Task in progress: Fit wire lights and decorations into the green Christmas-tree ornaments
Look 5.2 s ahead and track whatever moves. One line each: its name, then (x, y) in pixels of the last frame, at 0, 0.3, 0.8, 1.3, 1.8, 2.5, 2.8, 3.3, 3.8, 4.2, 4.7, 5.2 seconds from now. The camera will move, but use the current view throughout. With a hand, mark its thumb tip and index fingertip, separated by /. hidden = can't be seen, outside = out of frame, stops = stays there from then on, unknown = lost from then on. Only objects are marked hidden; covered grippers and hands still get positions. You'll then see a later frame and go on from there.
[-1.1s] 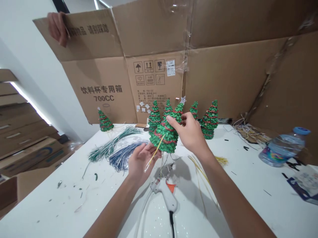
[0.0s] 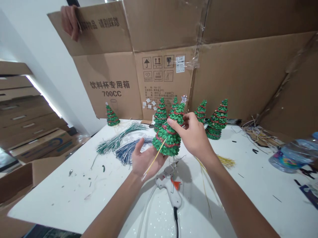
green Christmas tree ornament with red garland and star: (170, 134) (170, 134) (169, 134) (168, 133) (168, 132) (165, 136) (164, 136) (164, 134) (167, 133) (179, 125) (174, 131) (183, 124)
yellow wire light: (155, 159) (162, 161) (159, 160) (160, 160) (156, 153) (148, 146) (146, 146) (147, 142) hidden hidden hidden hidden
left hand: (144, 136)/(166, 138) (143, 136)/(165, 138) (146, 138)/(164, 136) (146, 137)/(164, 136) (155, 145)/(161, 138) (167, 145)/(162, 137) (167, 143)/(164, 138) (166, 146)/(161, 140) (162, 145)/(155, 152) (165, 143)/(161, 151) (165, 149)/(162, 147) (170, 147)/(168, 146)
right hand: (168, 119)/(179, 120) (167, 120)/(179, 121) (167, 119)/(179, 121) (166, 120)/(177, 121) (165, 120)/(177, 121) (161, 123)/(172, 122) (161, 124)/(173, 122) (161, 122)/(173, 119) (167, 117)/(178, 118) (180, 110)/(190, 113) (174, 115)/(183, 115) (183, 109)/(192, 111)

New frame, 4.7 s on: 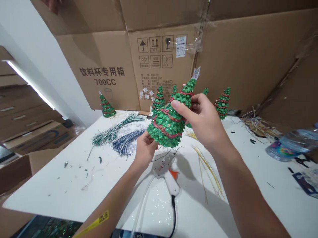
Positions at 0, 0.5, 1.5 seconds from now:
green Christmas tree ornament with red garland and star: (172, 120) (183, 113) (167, 124)
left hand: (163, 140)/(159, 138) (167, 138)/(165, 137) (163, 135)/(166, 133)
right hand: (173, 102)/(183, 103) (183, 96)/(193, 99) (165, 109)/(179, 108)

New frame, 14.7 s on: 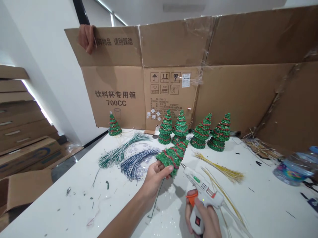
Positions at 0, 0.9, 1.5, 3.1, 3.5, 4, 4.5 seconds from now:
green Christmas tree ornament with red garland and star: (172, 157) (175, 157) (175, 157) (168, 83) (182, 90) (199, 103) (203, 105)
white hot glue gun with orange trigger: (202, 192) (201, 193) (201, 193) (180, 196) stops
left hand: (175, 166)/(173, 162) (177, 168)/(174, 166) (177, 168)/(174, 166) (172, 95)/(163, 101) (187, 106)/(178, 105) (207, 124)/(199, 113) (202, 121)/(196, 114)
right hand: (194, 192)/(191, 202) (191, 192)/(184, 197) (190, 191)/(185, 199) (183, 201)/(185, 192) (215, 110)/(201, 111) (214, 105)/(205, 97) (214, 108)/(212, 91)

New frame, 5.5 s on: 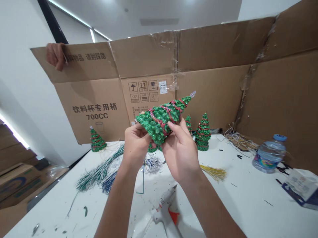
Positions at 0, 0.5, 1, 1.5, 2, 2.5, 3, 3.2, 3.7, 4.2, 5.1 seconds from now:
green Christmas tree ornament with red garland and star: (161, 120) (161, 120) (160, 120) (161, 120) (161, 120) (161, 119) (161, 118) (161, 118) (165, 117) (167, 117) (170, 115)
left hand: (166, 132)/(156, 136) (165, 130)/(157, 136) (165, 130)/(158, 133) (165, 129)/(158, 133) (166, 129)/(155, 139) (163, 129)/(156, 135) (154, 134)/(157, 132) (155, 135)/(158, 131) (153, 134)/(159, 136) (152, 135)/(161, 133) (155, 137)/(164, 128)
right hand: (168, 121)/(175, 103) (168, 120)/(176, 103) (168, 120)/(176, 102) (167, 119)/(179, 102) (168, 121)/(177, 102) (169, 120)/(176, 100) (169, 120)/(173, 100) (168, 121)/(173, 100) (170, 121)/(179, 99) (171, 122)/(186, 97) (175, 123)/(190, 95)

